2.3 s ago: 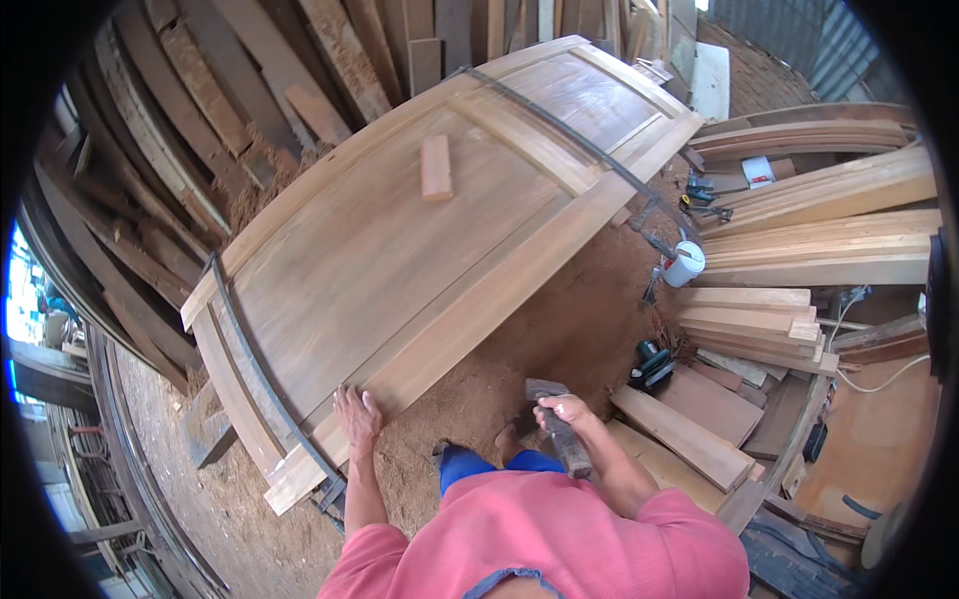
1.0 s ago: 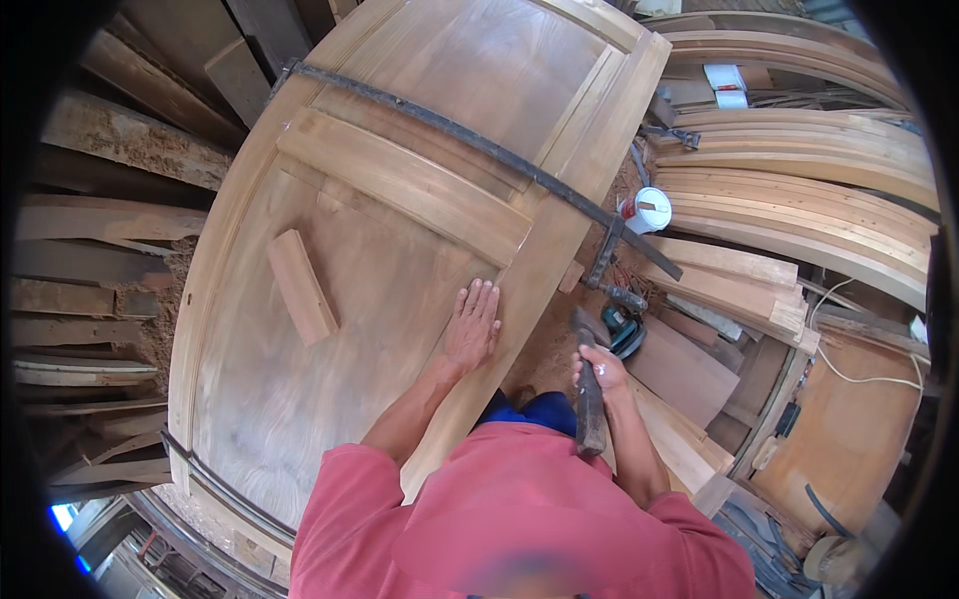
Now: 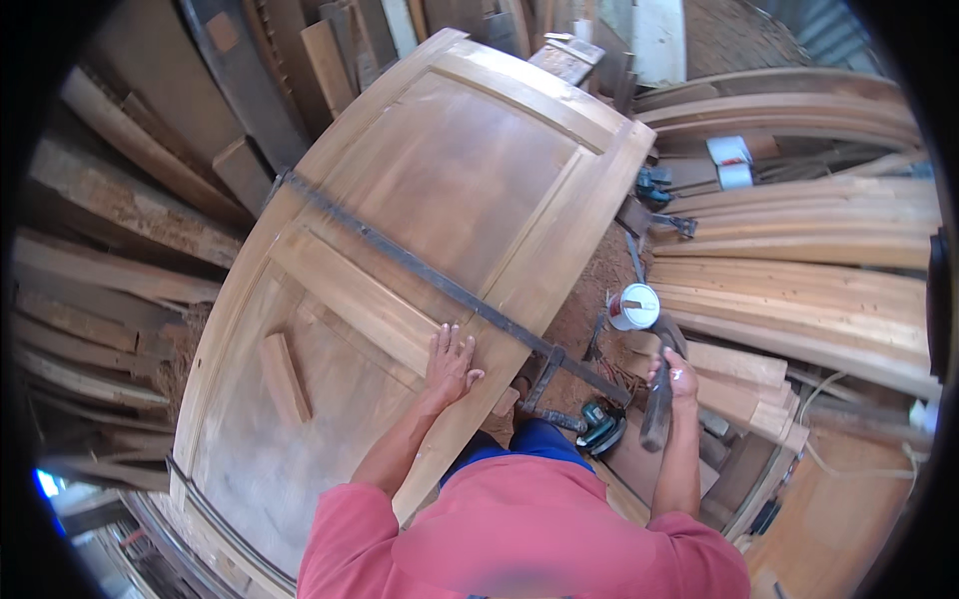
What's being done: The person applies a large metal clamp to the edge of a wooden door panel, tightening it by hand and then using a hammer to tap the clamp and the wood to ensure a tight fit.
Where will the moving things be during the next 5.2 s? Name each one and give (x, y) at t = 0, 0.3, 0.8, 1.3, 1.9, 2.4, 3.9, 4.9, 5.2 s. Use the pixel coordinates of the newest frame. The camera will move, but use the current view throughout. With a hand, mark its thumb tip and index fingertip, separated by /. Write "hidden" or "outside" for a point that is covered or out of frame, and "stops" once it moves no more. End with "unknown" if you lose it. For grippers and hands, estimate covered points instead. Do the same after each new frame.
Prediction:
heavy metal hammer: (662, 377) (623, 331) (617, 324) (611, 310) (563, 237) (571, 236) (576, 235) stops
left hand: (484, 370)/(473, 334) (489, 375)/(484, 338) (494, 374)/(488, 337) (387, 305)/(362, 293) (308, 265)/(288, 250) stops
right hand: (669, 351)/(661, 354) (627, 312)/(624, 315) (614, 297)/(613, 303) (601, 283)/(603, 288) (558, 233)/(570, 217) (564, 236)/(579, 214) (569, 240)/(582, 217) stops

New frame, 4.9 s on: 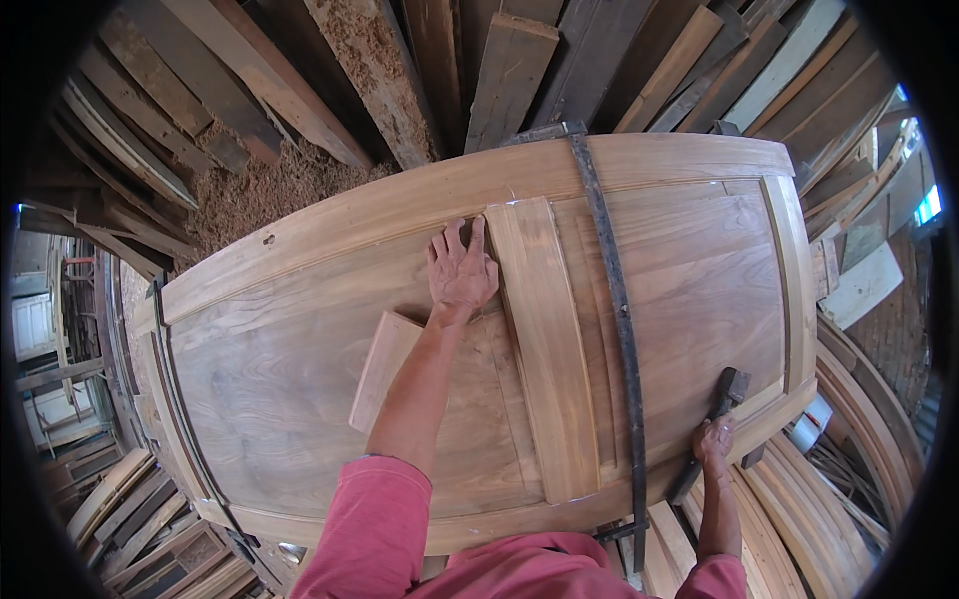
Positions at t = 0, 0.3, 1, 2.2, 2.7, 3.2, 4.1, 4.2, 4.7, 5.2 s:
long metal bar clamp: (628, 337) (628, 337) (628, 337) (628, 337) (628, 337) (616, 404) (594, 425) (591, 425) (605, 441) (613, 457)
left hand: (481, 260)/(477, 218) (481, 259)/(478, 218) (482, 259)/(477, 218) (481, 256)/(478, 215) (468, 234)/(465, 198) (564, 533)/(558, 535) (579, 532)/(585, 525) (574, 531)/(578, 523) (556, 520)/(564, 509) (553, 517)/(560, 507)
right hand: (704, 423)/(727, 413) (705, 423)/(726, 413) (704, 424)/(728, 413) (701, 423)/(716, 419) (605, 536)/(617, 521) (572, 552)/(593, 536) (564, 552)/(565, 539) (562, 557)/(560, 544) (569, 552)/(575, 546) (568, 559)/(573, 550)

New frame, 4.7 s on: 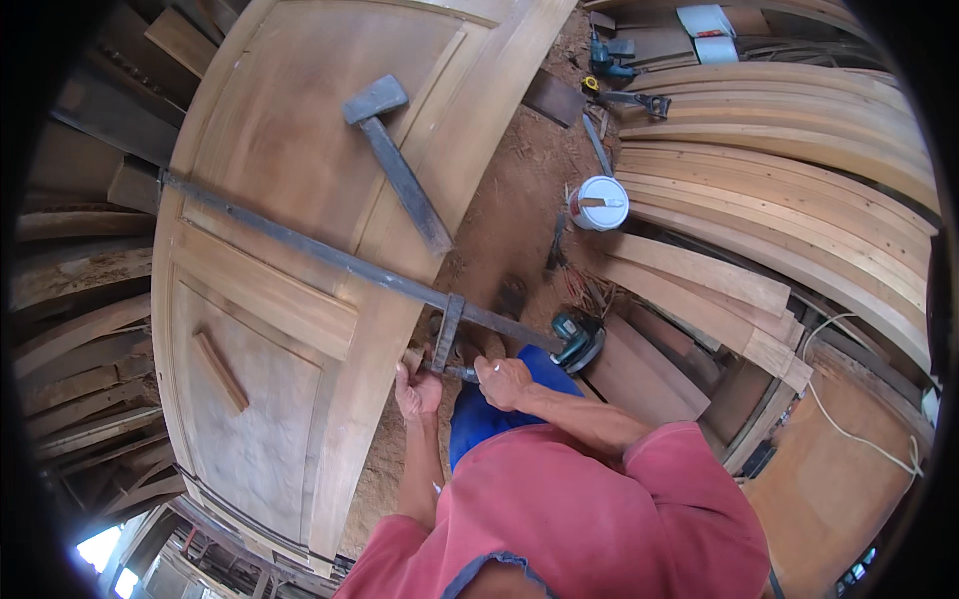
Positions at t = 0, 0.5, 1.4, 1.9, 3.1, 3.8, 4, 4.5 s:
heavy metal hammer: (394, 157) (394, 157) (394, 157) (394, 157) (394, 157) (414, 172) (448, 298) (451, 394)
long metal bar clamp: (367, 270) (370, 276) (371, 254) (374, 249) (367, 265) (320, 254) stops
left hand: (397, 370)/(404, 353) (397, 370)/(403, 354) (407, 363)/(414, 345) (454, 373)/(465, 358) (440, 374)/(457, 365) (414, 367)/(416, 350) (423, 368)/(430, 354) (432, 370)/(442, 360)
right hand: (487, 385)/(489, 375) (482, 395)/(484, 382) (485, 386)/(487, 364) (497, 377)/(498, 363) (490, 383)/(491, 364) (412, 184)/(430, 157) (449, 327)/(460, 298) (459, 400)/(468, 385)

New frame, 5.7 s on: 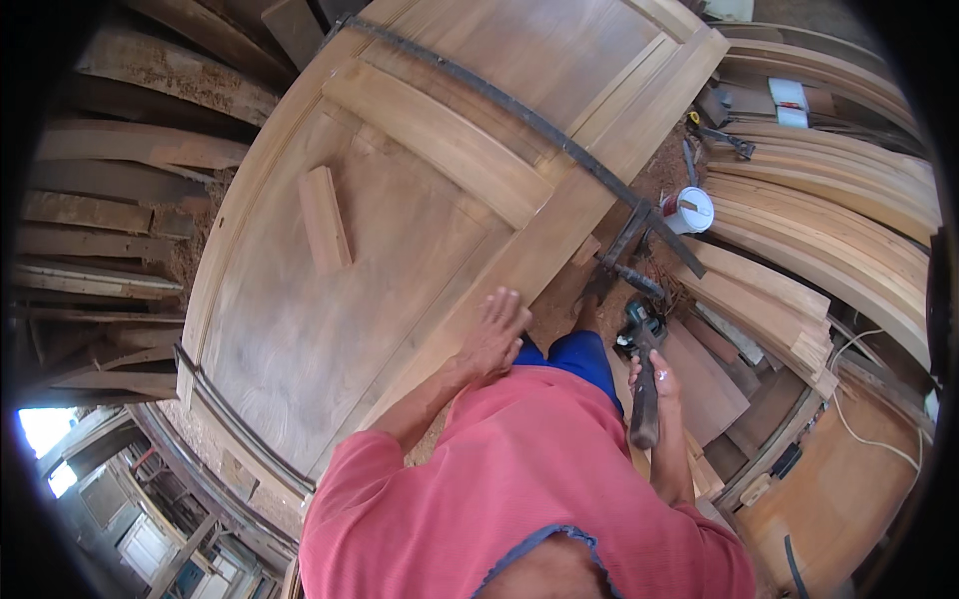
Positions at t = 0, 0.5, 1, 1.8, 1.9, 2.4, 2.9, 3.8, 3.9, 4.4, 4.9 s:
heavy metal hammer: (646, 386) (580, 358) (630, 352) (697, 202) (708, 203) (676, 161) (666, 154) (650, 137) stops
long metal bar clamp: (547, 132) (547, 132) (547, 132) (547, 132) (547, 132) (547, 132) (547, 132) (547, 132) (547, 132) (544, 159) (540, 178)
left hand: (517, 339)/(516, 300) (510, 253)/(518, 227) (548, 196)/(555, 173) (538, 209)/(549, 186) (543, 208)/(553, 186) (541, 192)/(539, 160) (365, 106)/(338, 98) (361, 93)/(343, 86) (352, 96)/(334, 93) (497, 175)/(473, 154) (512, 173)/(479, 160)
right hand: (651, 348)/(637, 359) (572, 318)/(563, 328) (629, 317)/(609, 319) (691, 178)/(687, 185) (698, 183)/(694, 189) (669, 147)/(669, 151) (657, 151)/(664, 151) (657, 193)/(666, 188) (652, 242)/(657, 242) (621, 292)/(623, 290) (613, 302)/(611, 299)

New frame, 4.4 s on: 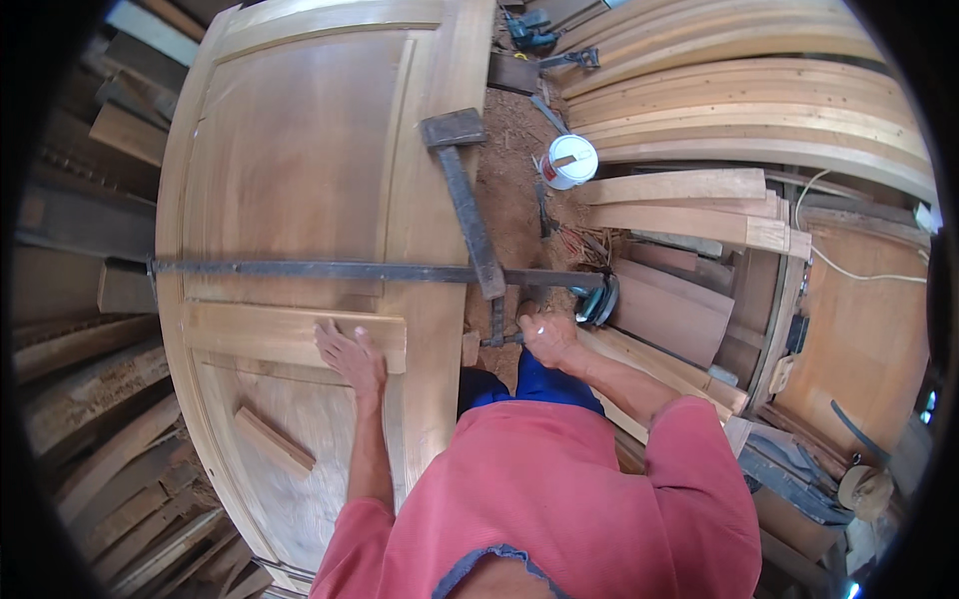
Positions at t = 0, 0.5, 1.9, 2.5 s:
long metal bar clamp: (382, 271) (390, 292) (384, 309) (348, 353)
left hand: (354, 328)/(323, 320) (361, 326)/(331, 325) (485, 334)/(486, 336) (480, 353)/(489, 341)
right hand: (533, 333)/(534, 328) (529, 352)/(528, 345) (539, 354)/(517, 343) (595, 265)/(597, 260)

